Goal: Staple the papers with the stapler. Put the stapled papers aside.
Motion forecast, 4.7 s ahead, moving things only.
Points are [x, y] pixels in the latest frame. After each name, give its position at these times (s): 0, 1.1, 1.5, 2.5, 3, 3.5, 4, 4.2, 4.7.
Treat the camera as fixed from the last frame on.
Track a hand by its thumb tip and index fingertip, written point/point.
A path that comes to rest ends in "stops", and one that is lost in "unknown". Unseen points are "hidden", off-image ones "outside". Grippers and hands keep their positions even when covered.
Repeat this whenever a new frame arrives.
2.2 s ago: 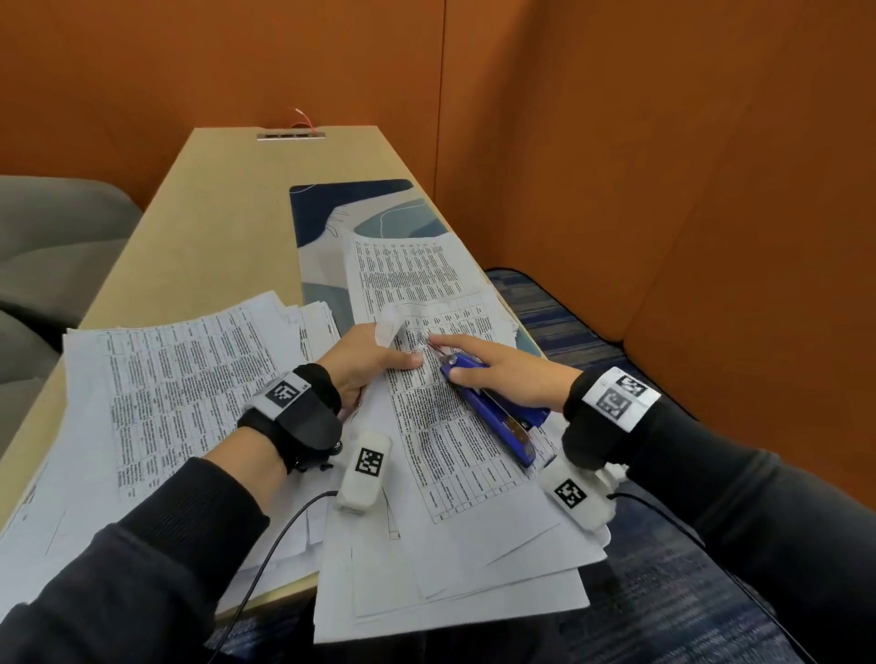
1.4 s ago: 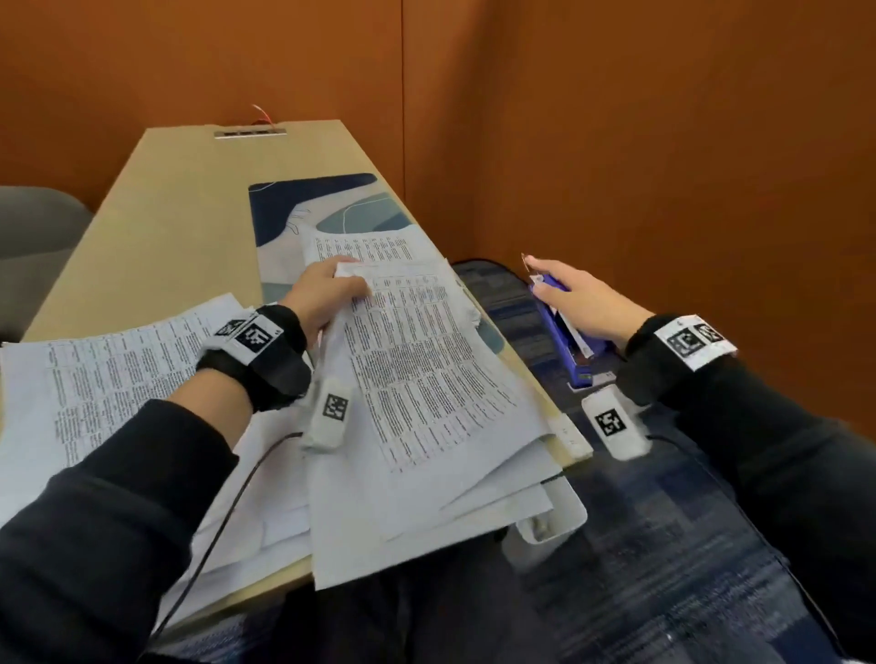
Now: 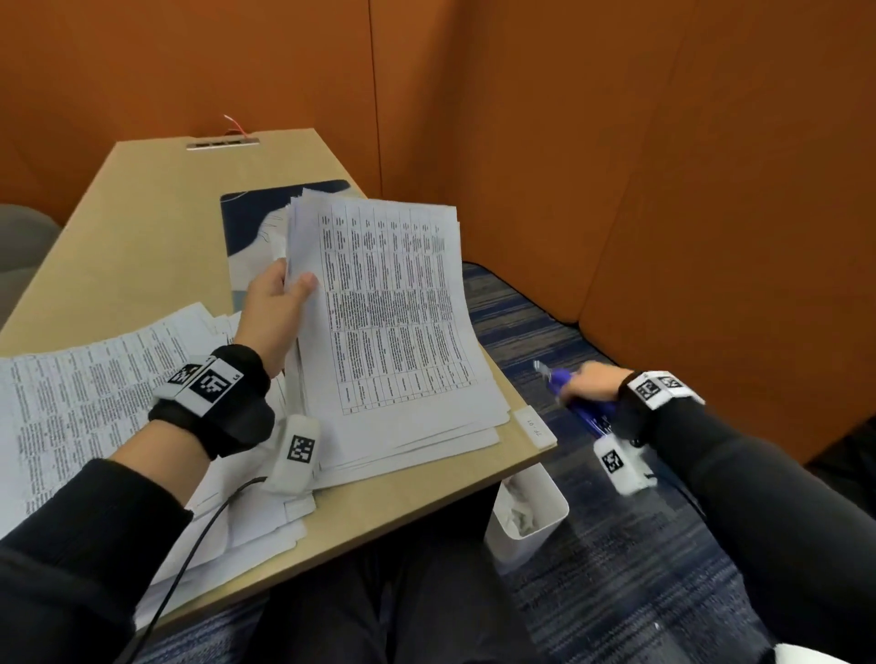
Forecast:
blue stapler with staple remover tip: [575, 397] [463, 310] [472, 303] [398, 157] [384, 167] [390, 156] [471, 200] [453, 238] [279, 288]
packet of printed papers: [390, 329] [384, 256] [370, 287] [384, 365] [384, 366] [384, 362] [330, 223] [344, 265] [315, 270]
left hand: [309, 273]/[320, 262] [287, 269]/[306, 296] [262, 185]/[270, 220] [392, 257]/[349, 198] [413, 262]/[382, 273] [401, 287]/[384, 252] [288, 212]/[283, 201] [306, 259]/[296, 254] [175, 262]/[157, 269]
right hand: [554, 403]/[569, 402] [447, 261]/[443, 264] [442, 252]/[451, 299] [367, 123]/[376, 159] [348, 141]/[367, 176] [354, 150]/[369, 191] [462, 175]/[457, 199] [442, 213]/[442, 234] [267, 255]/[268, 269]

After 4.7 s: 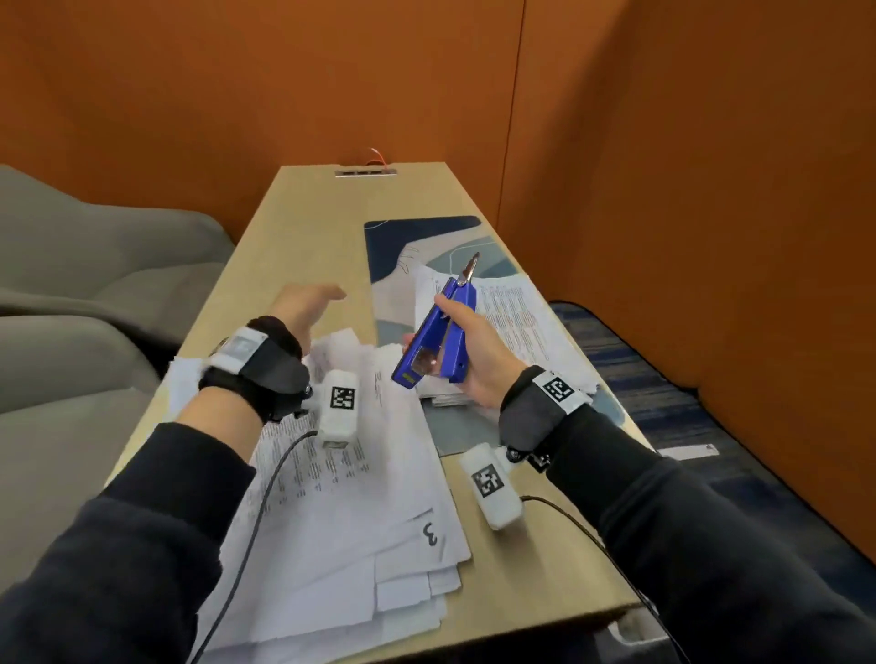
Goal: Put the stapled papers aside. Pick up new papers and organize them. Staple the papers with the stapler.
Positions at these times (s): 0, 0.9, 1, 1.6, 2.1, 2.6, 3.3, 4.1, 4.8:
blue stapler with staple remover tip: [441, 333] [373, 373] [375, 366] [561, 339] [567, 456] [539, 436] [550, 387] [737, 602] [722, 569]
packet of printed papers: [328, 459] [281, 433] [271, 429] [488, 477] [515, 494] [522, 498] [534, 497] [525, 417] [556, 394]
left hand: [344, 291]/[324, 293] [164, 340]/[179, 343] [146, 330]/[159, 327] [411, 400]/[421, 399] [457, 406]/[472, 394] [463, 408]/[477, 392] [482, 371]/[485, 371] [471, 380]/[469, 346] [488, 351]/[494, 332]
right hand: [436, 300]/[434, 313] [356, 361]/[351, 368] [357, 355]/[351, 361] [523, 345]/[562, 363] [517, 437]/[508, 397] [502, 418]/[489, 370] [532, 405]/[496, 363] [724, 613]/[730, 593] [731, 573]/[731, 570]

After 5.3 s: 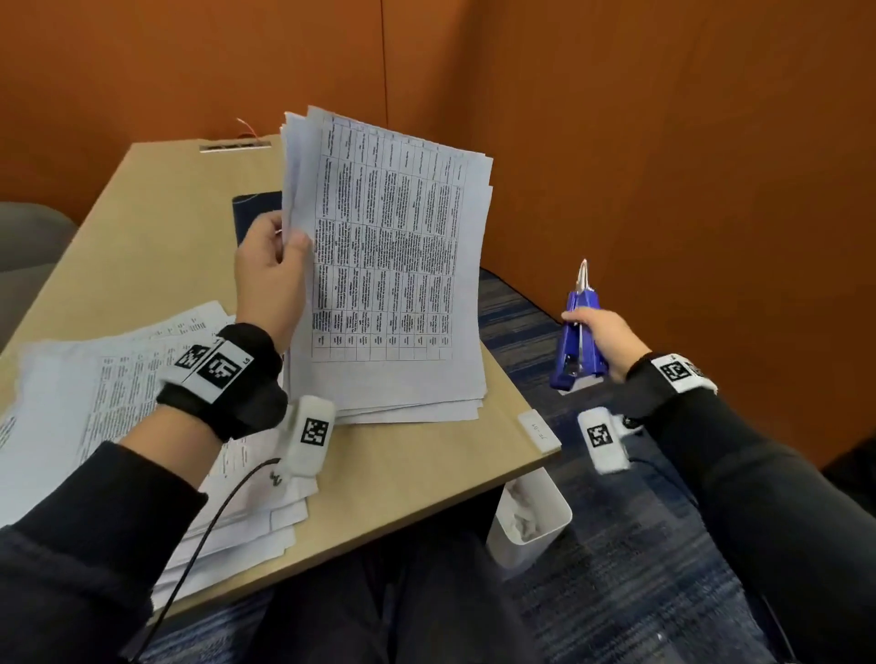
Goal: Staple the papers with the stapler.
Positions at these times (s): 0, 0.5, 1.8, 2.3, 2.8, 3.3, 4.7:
blue stapler with staple remover tip: [579, 335] [491, 277] [400, 146] [462, 139] [485, 222] [473, 239] [441, 102]
packet of printed papers: [386, 267] [376, 259] [408, 382] [380, 329] [320, 238] [346, 222] [422, 372]
left hand: [302, 234]/[308, 218] [278, 233]/[287, 224] [341, 287]/[345, 310] [294, 255]/[306, 254] [209, 164]/[213, 159] [223, 148]/[228, 139] [412, 231]/[403, 263]
right hand: [560, 320]/[561, 327] [468, 257]/[466, 243] [373, 114]/[385, 135] [437, 108]/[439, 125] [476, 177]/[468, 194] [468, 185]/[446, 205] [412, 54]/[426, 114]

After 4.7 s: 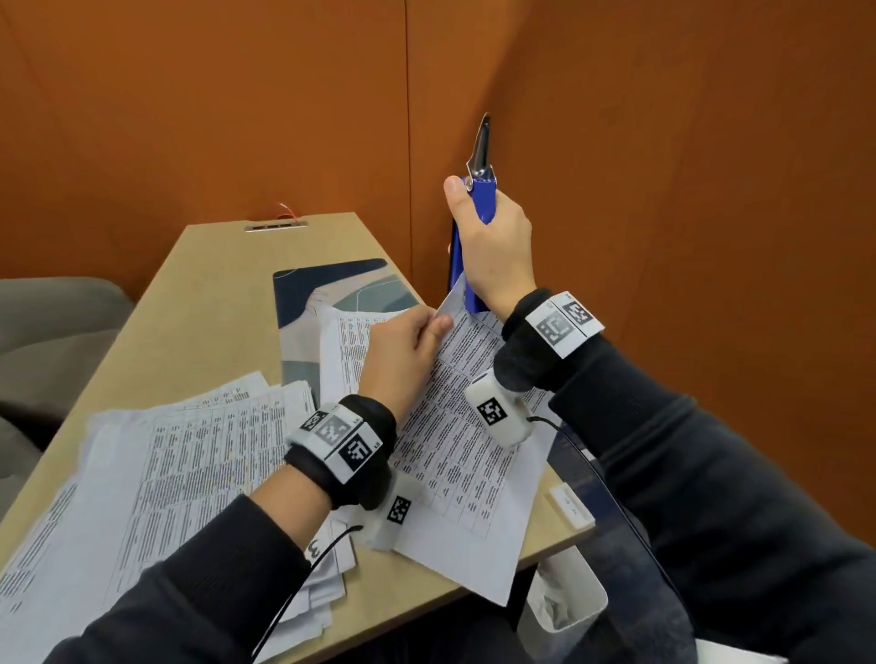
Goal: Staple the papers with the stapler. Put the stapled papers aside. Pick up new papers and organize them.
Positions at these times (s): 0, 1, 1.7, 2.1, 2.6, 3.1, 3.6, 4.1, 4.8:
blue stapler with staple remover tip: [476, 212] [486, 248] [429, 321] [270, 419] [279, 422] [224, 400] [205, 380] [247, 358] [371, 344]
packet of printed papers: [458, 445] [453, 441] [369, 356] stops
packet of printed papers marked 3: [192, 472] [192, 472] [192, 472] [76, 503] [53, 525] outside outside outside [195, 489]
left hand: [448, 314]/[440, 342] [422, 377]/[425, 346] [291, 343]/[291, 339] [157, 439]/[127, 424] [147, 457]/[153, 440] [124, 442]/[119, 405] [93, 406]/[83, 345] [87, 377]/[104, 358] [117, 293]/[166, 303]
right hand: [452, 177]/[464, 222] [466, 226]/[467, 257] [426, 292]/[422, 306] [264, 384]/[256, 399] [272, 397]/[266, 407] [188, 413]/[203, 400] [167, 397]/[185, 391] [207, 365]/[232, 347] [344, 318]/[339, 328]

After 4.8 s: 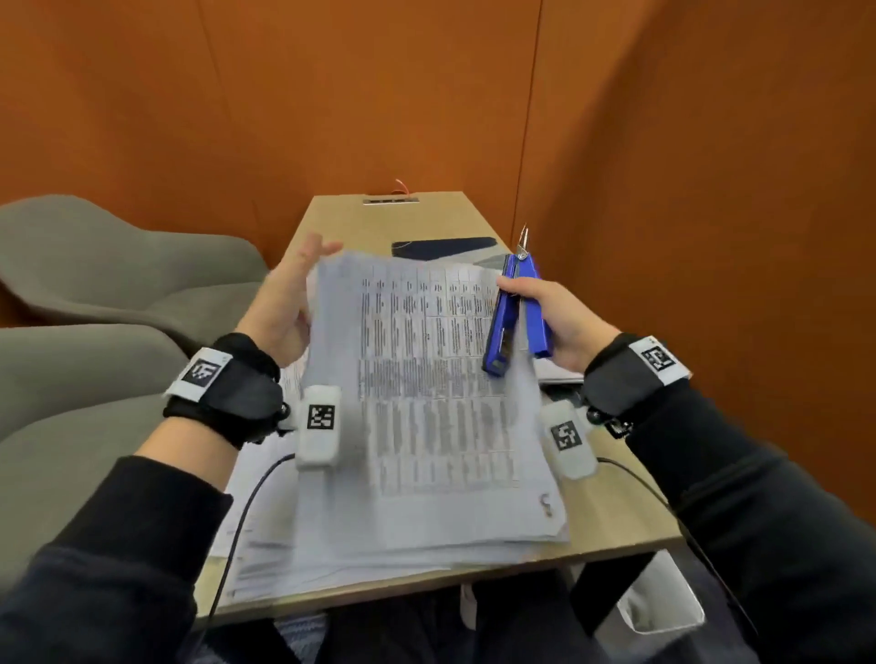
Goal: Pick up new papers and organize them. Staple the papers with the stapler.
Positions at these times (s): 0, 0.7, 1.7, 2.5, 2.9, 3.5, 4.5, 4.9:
blue stapler with staple remover tip: [516, 309] [591, 397] [590, 445] [583, 451] [550, 449] [587, 454] [616, 409] [761, 490]
packet of printed papers marked 3: [431, 397] [620, 535] [604, 523] [606, 523] [606, 532] [601, 533] [592, 487] [572, 464]
left hand: [321, 239]/[346, 253] [521, 431]/[507, 420] [508, 424]/[514, 415] [516, 405]/[514, 419] [522, 416]/[506, 421] [511, 429]/[515, 427] [553, 366]/[547, 375] [538, 332]/[526, 317]
right hand: [496, 282]/[484, 292] [558, 394]/[600, 397] [560, 450]/[534, 423] [537, 435]/[507, 413] [538, 443]/[503, 420] [556, 441]/[522, 416] [581, 393]/[551, 366] [720, 457]/[698, 434]

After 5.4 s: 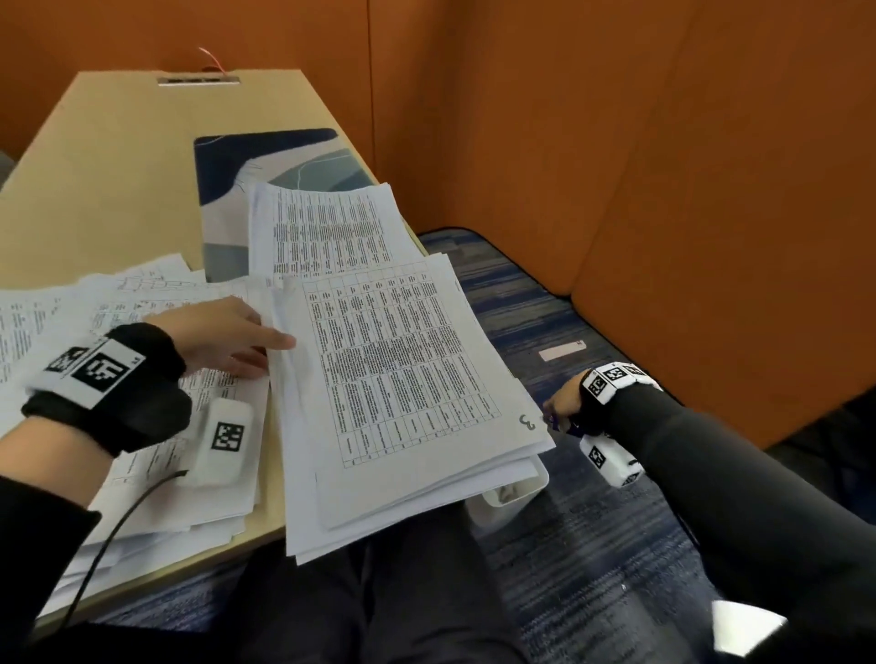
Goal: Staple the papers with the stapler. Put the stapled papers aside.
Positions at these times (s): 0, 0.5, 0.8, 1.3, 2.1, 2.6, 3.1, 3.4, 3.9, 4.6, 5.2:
blue stapler with staple remover tip: [558, 422] [497, 292] [471, 181] [461, 190] [453, 203] [487, 170] [407, 110] [407, 96] [385, 110] [513, 109] [332, 208]
packet of printed papers marked 3: [397, 383] [395, 320] [347, 165] [345, 156] [345, 208] [363, 263] [394, 389] [397, 395] [397, 397] [348, 243] [294, 236]
left hand: [291, 345]/[267, 351] [297, 264]/[285, 236] [216, 106]/[219, 91] [174, 97]/[160, 49] [196, 112]/[226, 134] [239, 119]/[239, 164] [376, 224]/[350, 172] [390, 229]/[373, 186] [403, 212]/[387, 216] [292, 212]/[295, 203] [222, 207]/[198, 201]
right hand: [558, 439]/[555, 424] [483, 243]/[462, 258] [448, 112]/[438, 147] [434, 127]/[452, 132] [428, 134]/[431, 167] [477, 88]/[485, 156] [377, 24]/[387, 82] [377, 32]/[386, 88] [351, 93]/[373, 143] [499, 81]/[485, 105] [324, 178]/[317, 191]

